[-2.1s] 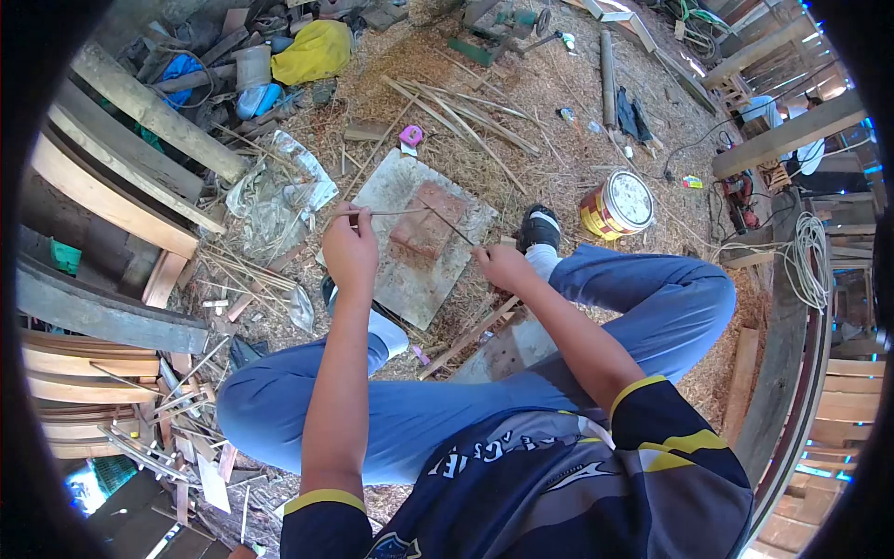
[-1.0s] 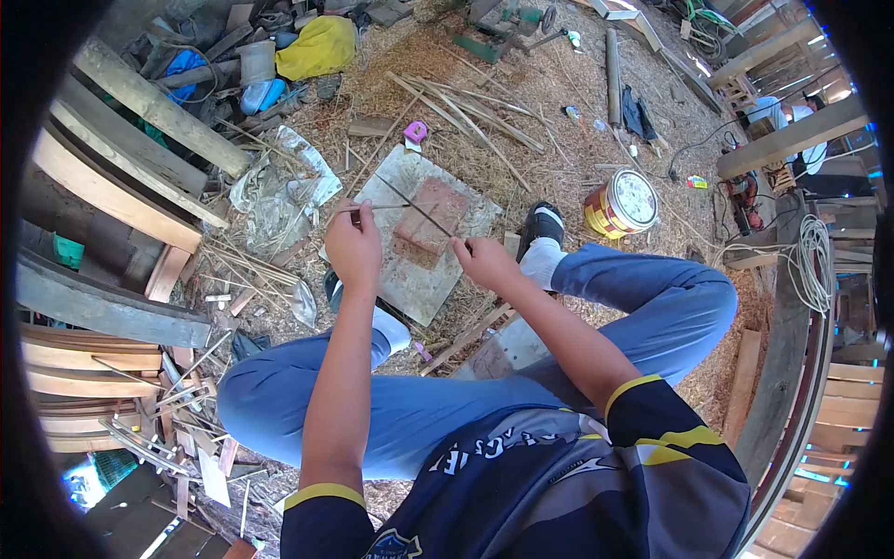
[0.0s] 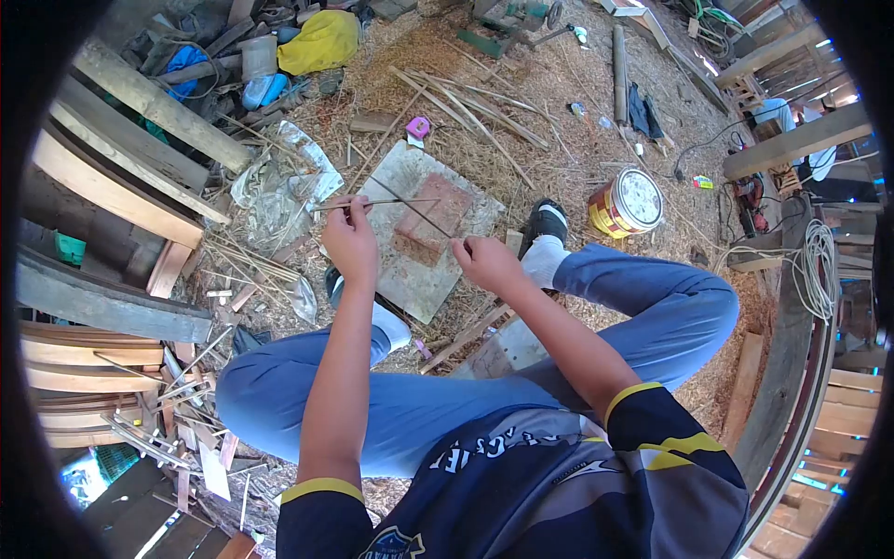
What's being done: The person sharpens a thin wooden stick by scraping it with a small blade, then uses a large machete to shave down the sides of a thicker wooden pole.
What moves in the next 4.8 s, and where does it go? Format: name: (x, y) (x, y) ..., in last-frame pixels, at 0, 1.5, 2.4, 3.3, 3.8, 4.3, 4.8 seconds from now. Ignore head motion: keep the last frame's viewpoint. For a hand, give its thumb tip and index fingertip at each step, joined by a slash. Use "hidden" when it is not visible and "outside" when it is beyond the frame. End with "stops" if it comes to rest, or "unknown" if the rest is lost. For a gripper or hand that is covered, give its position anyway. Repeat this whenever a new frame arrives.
machete with black handle: (432, 224) (468, 232) (479, 234) (475, 230) (471, 234) (465, 229) (478, 234)
right hand: (456, 242)/(472, 258) (472, 239)/(485, 255) (481, 240)/(497, 254) (477, 235)/(493, 249) (475, 241)/(488, 255) (475, 241)/(486, 257) (481, 239)/(494, 255)

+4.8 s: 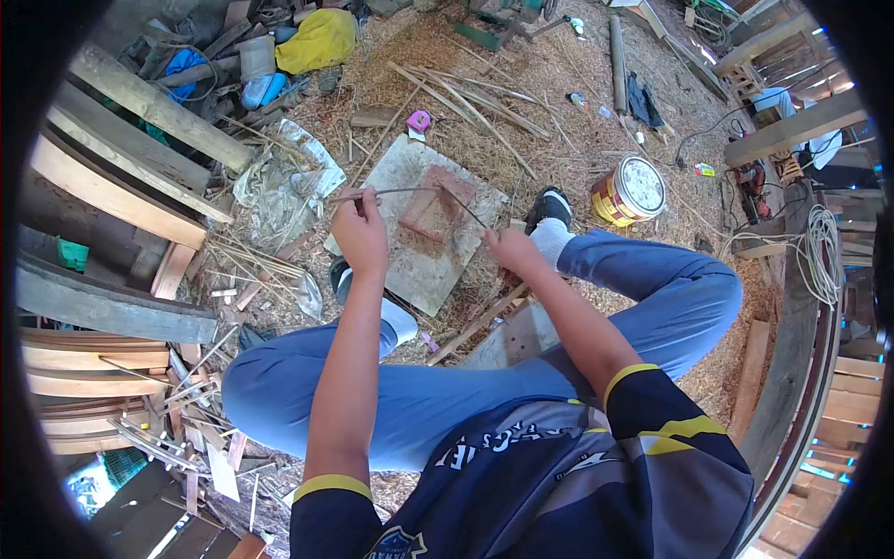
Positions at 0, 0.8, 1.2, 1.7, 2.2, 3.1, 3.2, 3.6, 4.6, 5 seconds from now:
machete with black handle: (482, 224) (633, 106) (788, 133) (824, 180) (811, 148) (621, 123) (621, 123) (629, 157) (646, 167) (644, 167)
thin wooden stick: (380, 191) (399, 150) (662, 128) (750, 171) (755, 157) (694, 99) (682, 94) (703, 116) (701, 135) (690, 141)
left hand: (368, 187)/(369, 196) (353, 159)/(366, 162) (529, 179)/(533, 173) (803, 368)/(779, 379) (726, 196)/(715, 190) (649, 150)/(645, 164) (638, 149)/(634, 163) (646, 168)/(641, 181) (642, 188)/(635, 196) (639, 199)/(629, 213)
right hand: (485, 229)/(499, 244) (609, 104)/(591, 116) (758, 112)/(757, 121) (813, 156)/(809, 158) (792, 131)/(789, 138) (675, 176)/(676, 172) (673, 176)/(672, 175) (675, 178)/(678, 180) (686, 183)/(693, 186) (687, 188)/(688, 189)

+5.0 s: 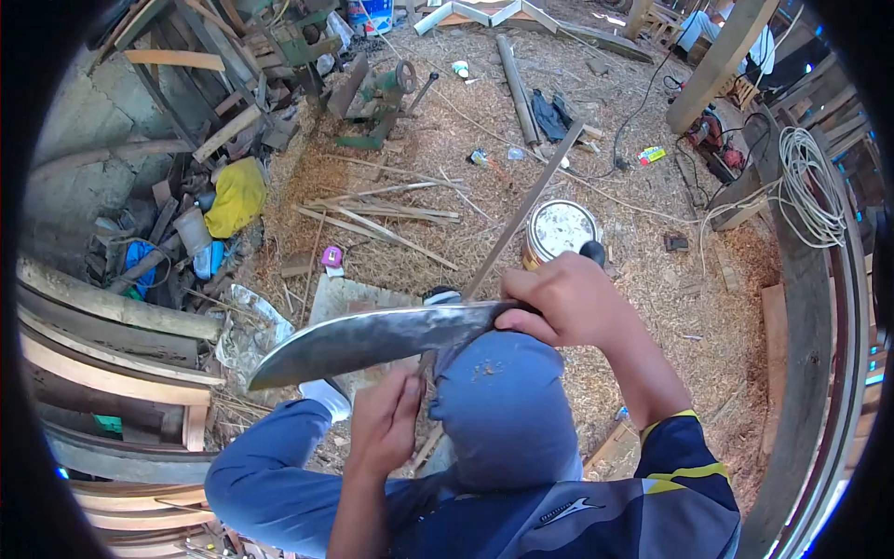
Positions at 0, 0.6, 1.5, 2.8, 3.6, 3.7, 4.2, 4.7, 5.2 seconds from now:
machete with black handle: (426, 328) (414, 332) (435, 315) (433, 301) (472, 266) (476, 237) (503, 128) (480, 168) (451, 302)
thin wooden stick: (508, 235) (498, 233) (477, 284) (458, 312) (436, 344) (438, 340) (448, 326) (446, 286) (479, 274)
left hand: (420, 377)/(426, 385) (408, 373)/(417, 367) (401, 402)/(405, 417) (395, 411)/(398, 432) (382, 419)/(387, 435) (389, 411)/(395, 426) (408, 393)/(414, 376) (433, 316)/(441, 323) (452, 326)/(456, 338)
right hand: (496, 324)/(523, 304) (484, 328)/(513, 306) (505, 321)/(532, 303) (499, 317)/(525, 302) (535, 298)/(546, 296) (533, 293)/(539, 293) (481, 244)/(491, 248) (527, 258)/(528, 274) (519, 308)/(542, 300)

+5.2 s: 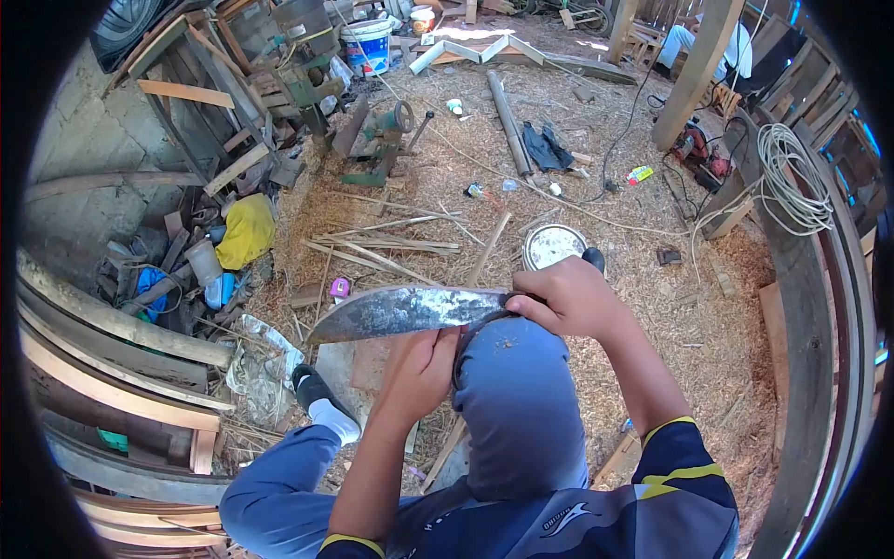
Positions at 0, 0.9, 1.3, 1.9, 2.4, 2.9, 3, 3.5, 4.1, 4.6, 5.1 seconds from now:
machete with black handle: (450, 307) (449, 307) (446, 308) (445, 303) (462, 289) (463, 287) (456, 297) (449, 309) (433, 323) (428, 322) (443, 311)
thin wooden stick: (472, 281) (462, 311) (462, 289) (462, 281) (433, 347) (436, 371) (437, 344) (439, 350) (461, 291) (461, 294) (435, 353)
left hand: (450, 326)/(456, 339) (438, 352)/(445, 351) (445, 335)/(449, 345) (444, 335)/(450, 341) (428, 374)/(433, 376) (431, 393)/(433, 391) (433, 366)/(435, 363) (435, 375)/(438, 372) (444, 343)/(446, 355) (443, 348)/(444, 344) (431, 374)/(433, 373)
right hand: (508, 307)/(530, 303) (509, 308)/(535, 302) (505, 312)/(529, 304) (508, 310)/(531, 304) (522, 307)/(537, 303) (523, 307)/(539, 304) (518, 308)/(538, 303) (513, 311)/(533, 303) (491, 316)/(516, 302) (490, 318)/(518, 304) (502, 313)/(525, 302)

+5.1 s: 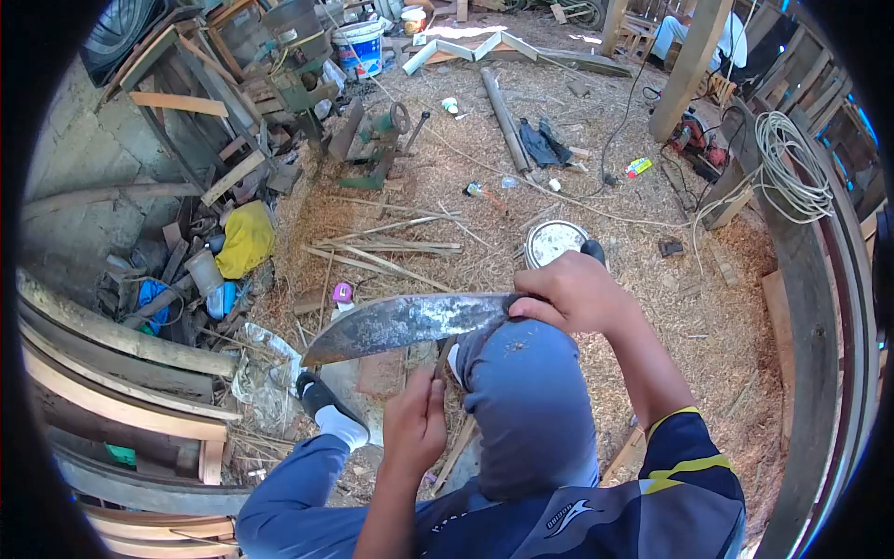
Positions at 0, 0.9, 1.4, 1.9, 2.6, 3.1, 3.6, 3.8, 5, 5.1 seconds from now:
thin wooden stick: (443, 358) (449, 347) (443, 341) (433, 350) (451, 290) (461, 289) (443, 323) (433, 357) (444, 314) (431, 346)
left hand: (440, 380)/(442, 378) (445, 374)/(446, 372) (439, 367)/(441, 365) (432, 377)/(435, 379) (436, 343)/(439, 353) (444, 343)/(447, 343) (430, 365)/(430, 358) (425, 389)/(424, 382) (431, 363)/(428, 351) (425, 377)/(424, 372)
right hand: (510, 315)/(532, 302) (510, 314)/(533, 304) (516, 312)/(535, 304) (515, 312)/(534, 305) (501, 315)/(530, 298) (498, 314)/(524, 304) (493, 321)/(515, 308) (499, 315)/(520, 306) stops

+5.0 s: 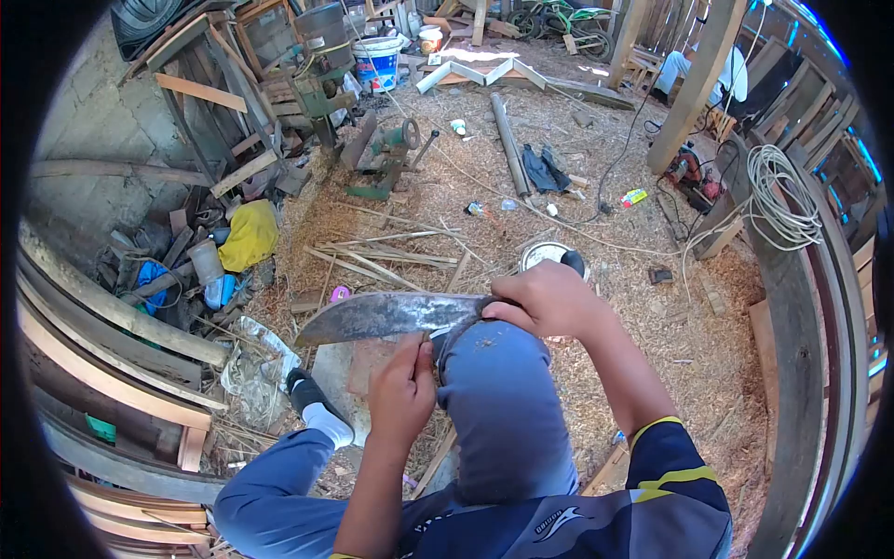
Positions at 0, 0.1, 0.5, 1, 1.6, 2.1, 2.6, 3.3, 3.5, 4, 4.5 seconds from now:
machete with black handle: (434, 313) (438, 307) (437, 309) (435, 311) (446, 299) (449, 296) (444, 307) (456, 298) (449, 302) (450, 293) (429, 309)
thin wooden stick: (443, 305) (429, 335) (454, 296) (445, 296) (415, 354) (422, 356) (445, 301) (416, 351) (439, 336) (417, 356) (440, 310)
left hand: (427, 348)/(425, 338) (421, 363)/(419, 359) (437, 343)/(436, 342) (432, 339)/(431, 338) (411, 384)/(413, 383) (415, 387)/(417, 384) (432, 337)/(434, 331) (407, 383)/(411, 384) (430, 366)/(430, 364) (404, 392)/(405, 391) (422, 355)/(425, 344)
right hand: (487, 315)/(510, 306) (491, 313)/(513, 306) (488, 313)/(511, 307) (486, 315)/(509, 306) (496, 309)/(516, 306) (498, 308)/(511, 306) (487, 313)/(508, 309) (505, 309)/(522, 305) (498, 313)/(515, 308) (500, 306)/(516, 305) (479, 314)/(501, 308)

